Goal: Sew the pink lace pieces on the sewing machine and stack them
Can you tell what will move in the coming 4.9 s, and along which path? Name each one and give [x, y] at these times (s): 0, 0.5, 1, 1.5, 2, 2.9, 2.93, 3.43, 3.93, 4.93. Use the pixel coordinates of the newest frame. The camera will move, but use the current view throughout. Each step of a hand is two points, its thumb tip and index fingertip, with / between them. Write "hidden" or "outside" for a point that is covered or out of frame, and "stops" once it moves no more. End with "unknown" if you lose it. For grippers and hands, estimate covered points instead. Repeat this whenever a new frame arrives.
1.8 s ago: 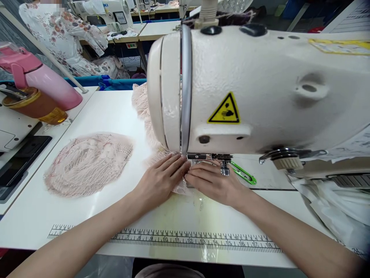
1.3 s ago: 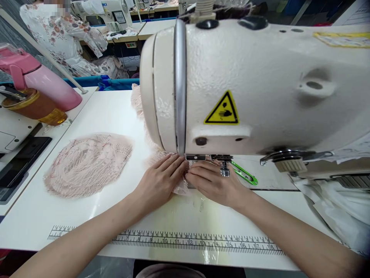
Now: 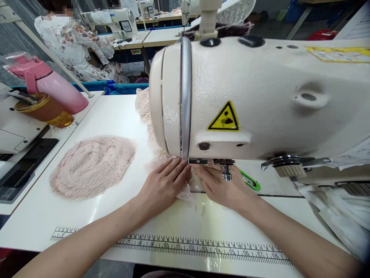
pink lace piece: [169, 171] [170, 172] [168, 171] [167, 170] [167, 170] [168, 170] [168, 170] [167, 169] [167, 166] [167, 159]
left hand: [181, 181]/[191, 168] [180, 181]/[193, 168] [179, 180]/[190, 171] [179, 180]/[191, 167] [177, 181]/[190, 168] [177, 182]/[190, 167] [177, 182]/[190, 167] [178, 182]/[190, 166] [180, 181]/[189, 164] [184, 179]/[185, 163]
right hand: [205, 177]/[194, 166] [209, 175]/[194, 167] [198, 189]/[190, 184] [196, 183]/[191, 183] [194, 182]/[190, 184] [195, 182]/[187, 185] [195, 182]/[187, 185] [194, 180]/[187, 184] [198, 175]/[192, 182] unknown

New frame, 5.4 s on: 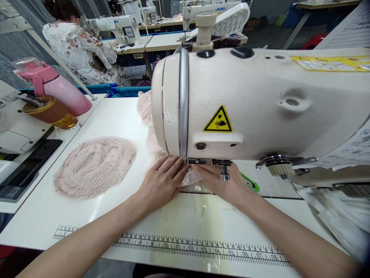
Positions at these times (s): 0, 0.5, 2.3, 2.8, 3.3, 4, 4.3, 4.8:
left hand: [183, 178]/[189, 166] [178, 177]/[187, 168] [184, 179]/[187, 166] [183, 177]/[188, 170] [178, 173]/[183, 168] [178, 182]/[171, 192] [181, 189]/[185, 180] [178, 189]/[189, 169]

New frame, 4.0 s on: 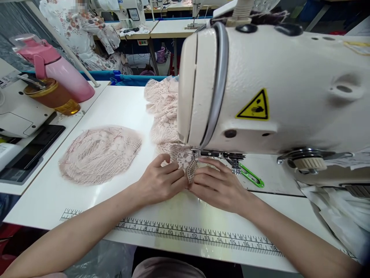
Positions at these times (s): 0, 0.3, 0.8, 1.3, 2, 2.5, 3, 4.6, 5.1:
pink lace piece: [176, 153] [173, 151] [174, 149] [173, 147] [172, 145] [169, 142] [169, 140] [167, 136] [168, 136]
left hand: [186, 174]/[178, 183] [189, 181]/[192, 172] [184, 181]/[196, 161] [182, 180]/[195, 160] [186, 179]/[197, 160] [185, 177]/[197, 161] [187, 171]/[194, 165] [188, 168]/[193, 157] [187, 168]/[195, 162]
right hand: [195, 183]/[193, 188] [195, 184]/[192, 187] [191, 186]/[189, 187] [191, 185]/[189, 186] [200, 176]/[194, 179] [205, 171]/[199, 172] [202, 173]/[194, 173] [211, 167]/[195, 159] [205, 164]/[196, 157]

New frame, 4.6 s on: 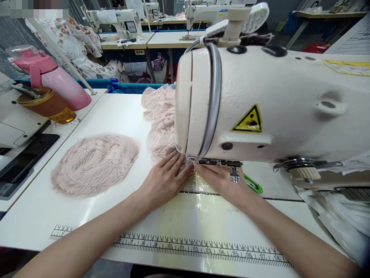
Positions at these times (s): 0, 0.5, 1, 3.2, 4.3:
pink lace piece: [95, 164] [95, 164] [95, 164] [94, 161] [164, 251]
left hand: [187, 175]/[191, 164] [185, 176]/[193, 169] [188, 177]/[192, 165] [125, 162]/[123, 167] [173, 177]/[167, 178]
right hand: [209, 174]/[193, 166] [203, 171]/[194, 164] [196, 178]/[193, 167] unknown

